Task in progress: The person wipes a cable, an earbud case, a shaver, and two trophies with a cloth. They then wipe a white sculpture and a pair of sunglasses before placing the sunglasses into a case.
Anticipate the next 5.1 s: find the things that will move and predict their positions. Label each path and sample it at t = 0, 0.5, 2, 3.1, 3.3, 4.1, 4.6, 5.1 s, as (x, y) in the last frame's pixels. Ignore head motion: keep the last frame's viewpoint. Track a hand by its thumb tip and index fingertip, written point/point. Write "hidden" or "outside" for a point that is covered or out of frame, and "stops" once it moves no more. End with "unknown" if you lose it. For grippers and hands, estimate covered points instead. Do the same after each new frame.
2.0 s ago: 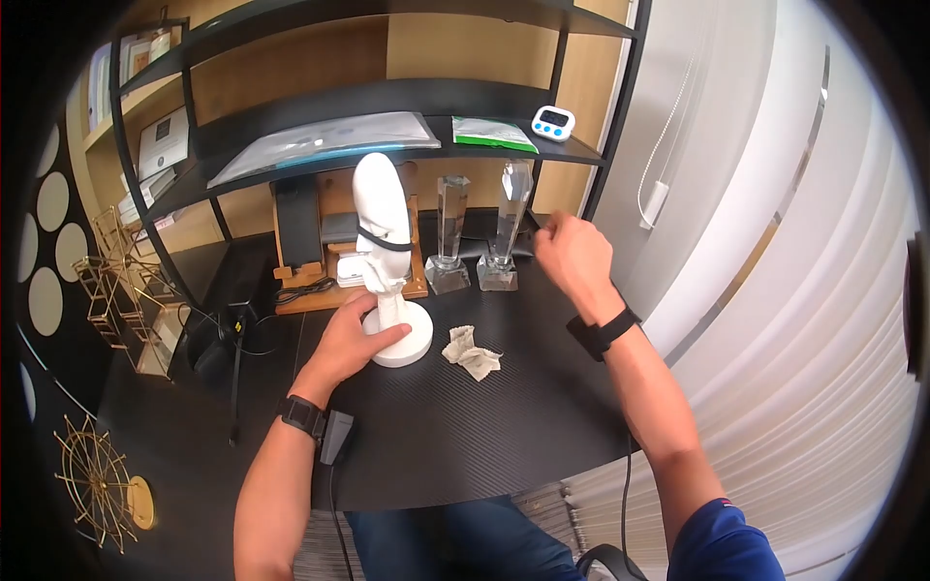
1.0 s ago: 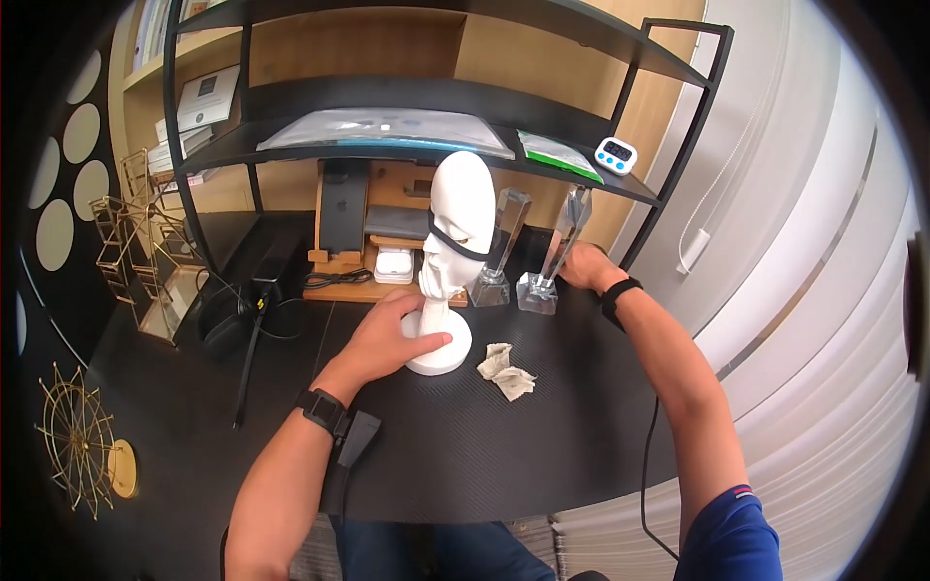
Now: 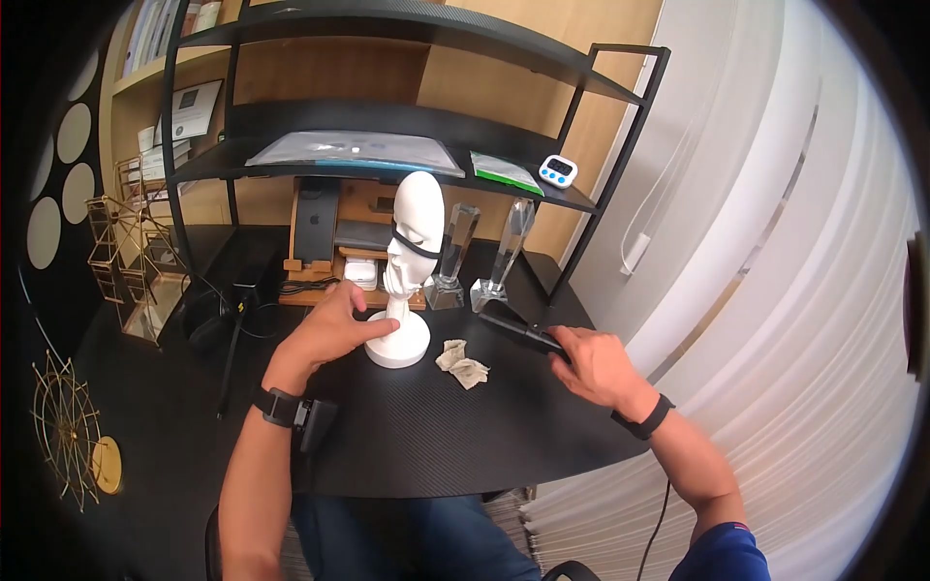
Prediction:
black leather glasses case: (523, 328) (474, 350) (457, 377) (465, 381) (465, 383) (460, 372) stops
left hand: (393, 323)/(366, 313) (419, 354)/(412, 352) (441, 388)/(444, 345) (442, 356)/(440, 355) (440, 353)/(434, 359) (427, 323)/(421, 339) stops
right hand: (557, 358)/(558, 339) (518, 361)/(494, 320) (474, 395)/(465, 355) (481, 381)/(483, 341) (493, 378)/(503, 353) (484, 393)/(484, 361) (494, 404)/(499, 401) (486, 404)/(498, 396)

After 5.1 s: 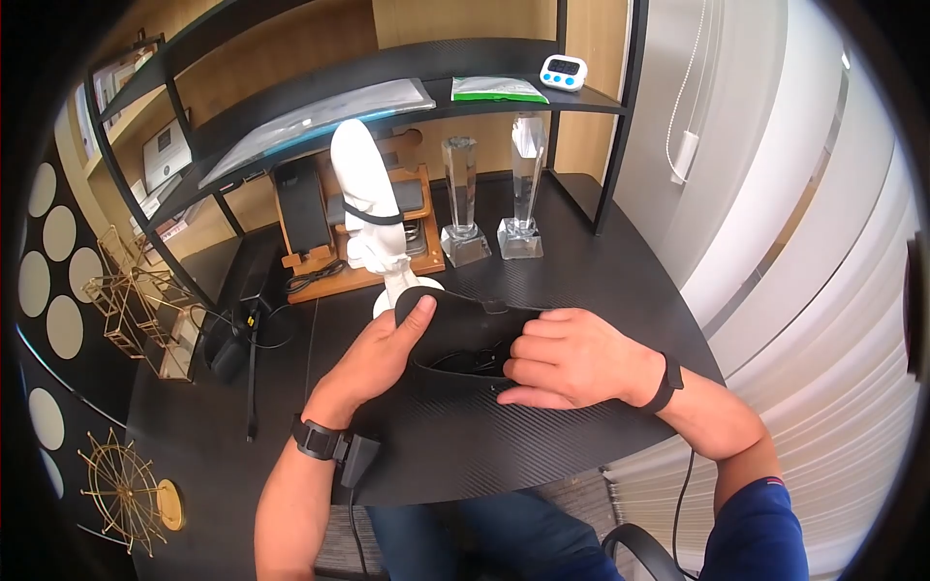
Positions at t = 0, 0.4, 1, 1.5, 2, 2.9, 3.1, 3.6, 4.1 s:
black leather glasses case: (484, 353) (485, 361) (491, 363) (491, 362) (493, 367) (497, 373) (499, 375) (498, 374) (494, 366)
black sunglasses: (475, 362) (478, 364) (484, 373) (490, 379) (490, 355) (487, 344) (487, 344) (488, 345) (484, 334)
left hand: (426, 295)/(435, 318) (440, 306)/(447, 332) (448, 312)/(454, 334) (449, 317)/(455, 330) (446, 312)/(459, 328) (472, 366)/(479, 338) (472, 365)/(478, 339) (468, 361)/(475, 333) (463, 354)/(470, 327)
right hand: (516, 386)/(530, 375) (514, 358)/(517, 344) (515, 373)/(524, 356) (519, 392)/(518, 373) (518, 358)/(517, 343) (517, 343)/(513, 327) (516, 344)/(514, 327) (528, 348)/(515, 330) (536, 333)/(530, 319)

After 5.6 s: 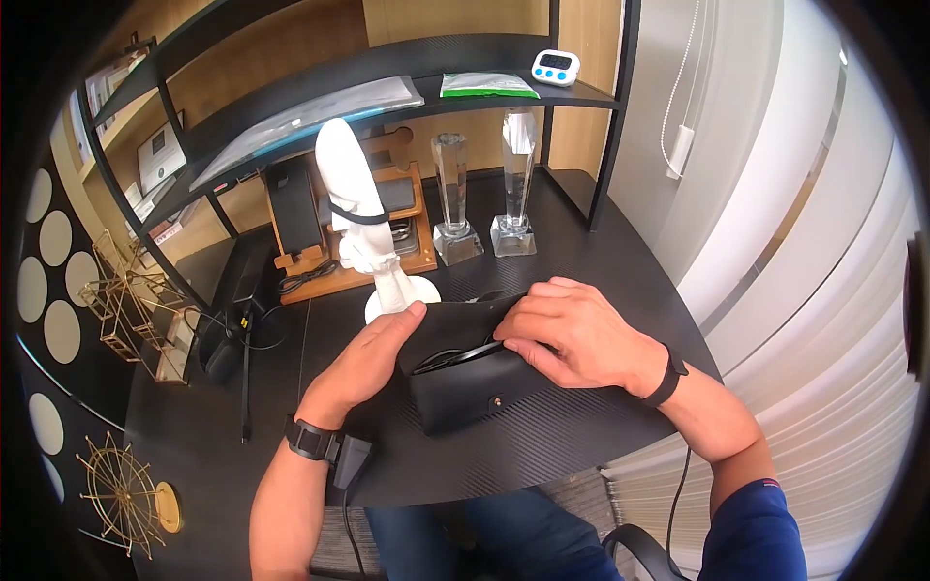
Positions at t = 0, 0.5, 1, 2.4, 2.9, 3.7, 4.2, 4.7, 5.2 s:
black leather glasses case: (482, 372) (479, 372) (479, 360) (490, 352) (486, 355) (484, 356) (483, 358) (480, 354) (477, 352)
left hand: (415, 303)/(430, 322) (412, 300)/(430, 317) (421, 305)/(430, 314) (450, 372)/(469, 332) (449, 373)/(463, 332) (453, 370)/(475, 318) (448, 366)/(466, 320) (443, 360)/(460, 320) (440, 364)/(460, 318)
right hand: (519, 345)/(510, 336) (511, 368)/(512, 346) (509, 365)/(516, 347) (553, 323)/(536, 333) (527, 379)/(511, 358) (504, 390)/(486, 347) (507, 369)/(503, 352) (508, 378)/(504, 364) (505, 385)/(504, 371)

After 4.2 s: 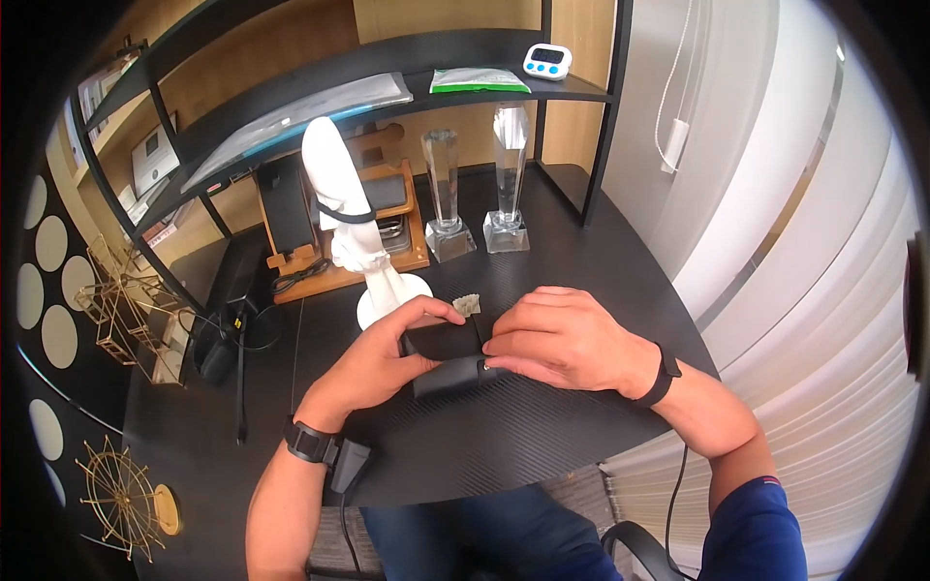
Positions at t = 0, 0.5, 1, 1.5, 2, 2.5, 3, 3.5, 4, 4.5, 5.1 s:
black leather glasses case: (475, 356) (470, 353) (463, 352) (467, 350) (472, 332) (475, 320) (477, 311) (580, 226) (610, 187) (532, 176) (493, 181)
left hand: (440, 364)/(458, 317) (435, 358)/(451, 318) (433, 363)/(452, 316) (446, 348)/(451, 315) (439, 339)/(442, 303) (441, 340)/(448, 293) (440, 335)/(438, 277) (436, 336)/(444, 305) (333, 292)/(357, 308) (289, 263)/(292, 256) (330, 273)/(321, 232)
right hand: (499, 367)/(495, 350) (500, 376)/(496, 362) (497, 383)/(496, 369) (499, 370)/(493, 351) (509, 331)/(504, 303) (517, 297)/(518, 270) (521, 290)/(521, 273) (621, 192)/(619, 198) (644, 176)/(646, 181) (563, 162)/(572, 166) (528, 153)/(530, 159)

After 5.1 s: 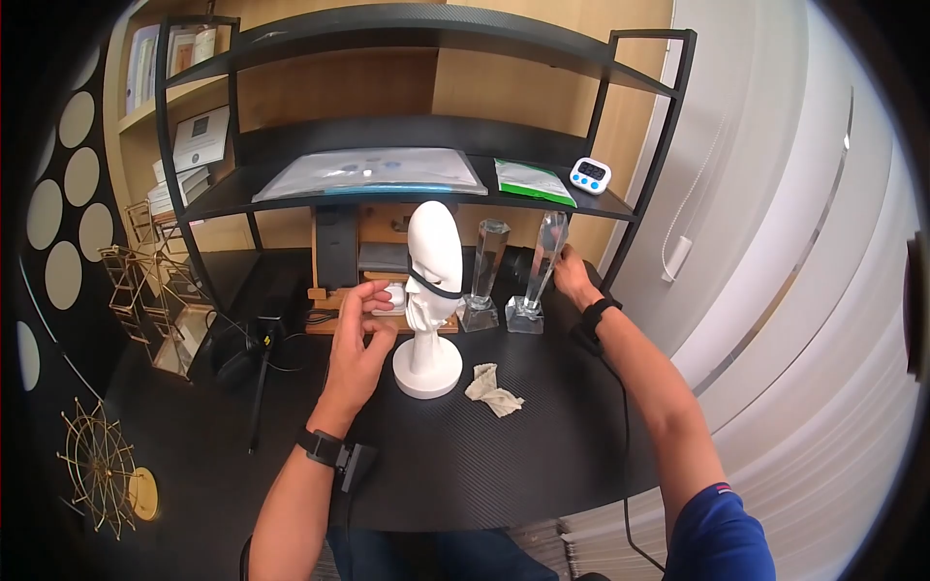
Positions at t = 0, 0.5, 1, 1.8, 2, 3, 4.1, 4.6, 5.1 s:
tall crystal trophy: (539, 275) (539, 275) (539, 275) (567, 283) (579, 279) (582, 276) (541, 275) stops
left hand: (390, 324)/(385, 285) (405, 335)/(401, 296) (420, 348)/(413, 315) (427, 359)/(419, 331) (426, 360)/(418, 333) (428, 361)/(418, 338) stops
right hand: (552, 247)/(552, 252) (540, 253)/(542, 253) (551, 277)/(551, 270) (545, 304)/(558, 301) (557, 300)/(571, 295) (561, 303)/(572, 293) (526, 303)/(536, 295) stops

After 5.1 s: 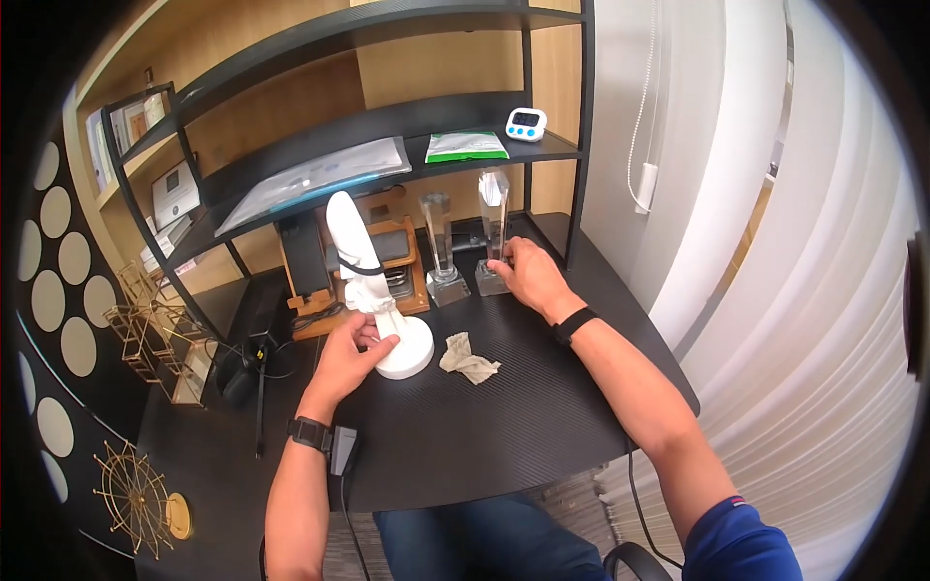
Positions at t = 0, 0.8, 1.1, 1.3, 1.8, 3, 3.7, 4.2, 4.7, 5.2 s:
white face sculpture: (369, 288) (369, 288) (369, 288) (369, 288) (373, 289) (386, 286) (384, 267) (543, 216) (561, 230) (560, 225)
left hand: (395, 342)/(385, 325) (397, 341)/(389, 322) (398, 343)/(389, 323) (396, 345)/(389, 323) (394, 348)/(388, 323) (398, 354)/(382, 321) (388, 338)/(372, 300) (410, 359)/(407, 321) (417, 373)/(419, 346) (416, 374)/(418, 351)
right hand: (492, 265)/(508, 257) (430, 263)/(445, 259) (432, 268)/(451, 262) (448, 270)/(463, 259) (376, 331)/(392, 301) (377, 336)/(392, 320) (370, 321)/(390, 309) (517, 267)/(542, 262) (536, 269)/(562, 267) (533, 262)/(560, 261)

